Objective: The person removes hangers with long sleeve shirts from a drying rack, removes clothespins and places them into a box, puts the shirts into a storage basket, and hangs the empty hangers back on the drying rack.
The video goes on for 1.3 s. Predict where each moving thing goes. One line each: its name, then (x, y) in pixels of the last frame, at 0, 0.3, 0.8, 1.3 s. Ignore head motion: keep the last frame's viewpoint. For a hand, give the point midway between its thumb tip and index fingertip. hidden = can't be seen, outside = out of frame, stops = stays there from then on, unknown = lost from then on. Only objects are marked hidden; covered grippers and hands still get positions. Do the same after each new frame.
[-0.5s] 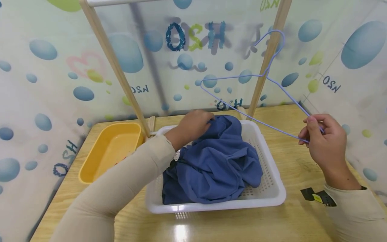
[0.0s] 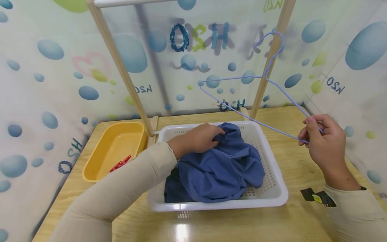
light blue wire hanger: (265, 78) (266, 78) (264, 78) (268, 58)
left hand: (219, 139) (213, 150) (209, 147) (184, 147)
right hand: (303, 121) (305, 121) (302, 122) (314, 102)

